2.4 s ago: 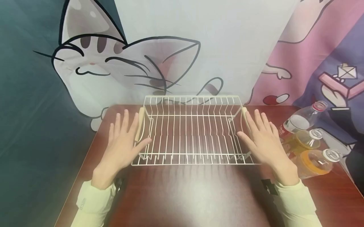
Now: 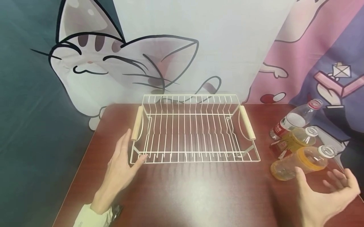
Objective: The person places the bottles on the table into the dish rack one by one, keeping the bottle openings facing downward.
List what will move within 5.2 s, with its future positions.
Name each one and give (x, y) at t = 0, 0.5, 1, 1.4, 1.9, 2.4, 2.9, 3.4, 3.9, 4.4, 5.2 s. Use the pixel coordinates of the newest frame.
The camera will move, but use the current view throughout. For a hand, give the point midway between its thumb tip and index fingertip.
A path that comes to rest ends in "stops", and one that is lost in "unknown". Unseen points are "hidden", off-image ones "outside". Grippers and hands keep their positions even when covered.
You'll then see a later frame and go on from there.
clear bottle with orange-banded label: (300, 162) (300, 162) (299, 162) (300, 162) (303, 162) (313, 154) (293, 145) (260, 145) (237, 150) (225, 157) (218, 163)
left hand: (136, 142) (138, 144) (139, 144) (139, 144) (140, 143) (139, 143) (139, 142) (154, 146) (181, 156) (199, 162) (204, 166)
right hand: (323, 170) (306, 165) (301, 165) (302, 166) (305, 164) (311, 157) (294, 150) (264, 148) (241, 152) (228, 157) (221, 164)

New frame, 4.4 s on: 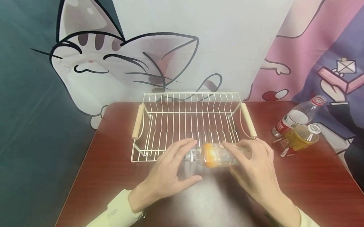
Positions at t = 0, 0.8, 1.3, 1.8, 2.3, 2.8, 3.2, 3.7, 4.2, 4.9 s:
clear bottle with orange-banded label: (225, 155) (217, 161) (216, 162) (218, 157) (222, 148) (221, 149) (221, 147) (223, 144) (222, 139) (209, 106)
left hand: (199, 160) (204, 164) (204, 166) (199, 162) (197, 161) (198, 165) (199, 167) (203, 172) (170, 156) (140, 147)
right hand: (229, 155) (221, 162) (222, 163) (233, 154) (246, 142) (237, 136) (234, 131) (229, 123) (226, 117) (211, 81)

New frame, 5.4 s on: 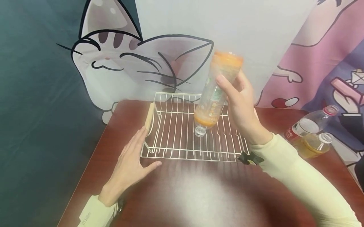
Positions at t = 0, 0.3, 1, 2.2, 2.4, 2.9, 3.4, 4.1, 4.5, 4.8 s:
clear bottle with orange-banded label: (217, 93) (214, 85) (201, 76) (172, 91) (172, 93) (169, 100) (168, 102) stops
right hand: (218, 68) (215, 61) (202, 51) (171, 72) (170, 75) (168, 82) (168, 84) (168, 88) stops

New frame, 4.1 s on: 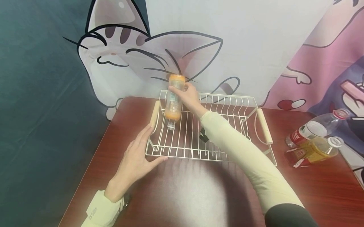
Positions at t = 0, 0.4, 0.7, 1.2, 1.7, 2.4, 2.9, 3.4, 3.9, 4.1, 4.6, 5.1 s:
right hand: (175, 86) (173, 86) (173, 85) (172, 86) (173, 87) (188, 76) (214, 85) (251, 119) (281, 145) (298, 151) (351, 164) (329, 158)

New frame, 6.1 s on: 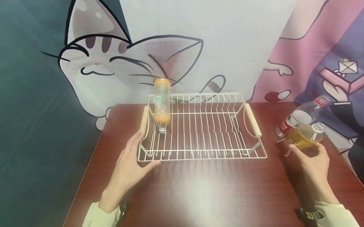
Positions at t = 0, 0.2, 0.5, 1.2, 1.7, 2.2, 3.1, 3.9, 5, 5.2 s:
bottle with yellow and red label: (300, 138) (302, 138) (307, 137) (306, 133) (295, 129) (272, 129) (230, 152) (222, 159) (213, 147) (214, 144)
left hand: (150, 146) (150, 146) (150, 146) (149, 144) (147, 142) (149, 139) (204, 158) (206, 161) (197, 154) (198, 153)
right hand: (299, 145) (300, 145) (306, 144) (307, 139) (296, 131) (274, 130) (230, 151) (222, 157) (236, 137) (230, 134)

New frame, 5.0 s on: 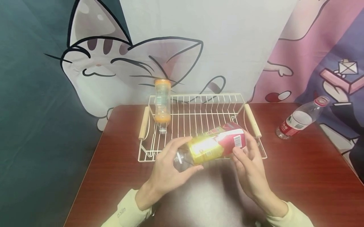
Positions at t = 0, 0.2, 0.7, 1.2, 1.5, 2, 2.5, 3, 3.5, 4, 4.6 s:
bottle with yellow and red label: (211, 146) (212, 144) (213, 142) (215, 138) (212, 133) (211, 112) (207, 92) (203, 77) (194, 77) (186, 86) (182, 97)
left hand: (197, 154) (197, 153) (199, 156) (200, 160) (190, 156) (158, 150) (155, 149) stops
right hand: (235, 138) (229, 134) (227, 127) (224, 120) (219, 114) (216, 92) (210, 69) (207, 55) (195, 55) (187, 66) (183, 79)

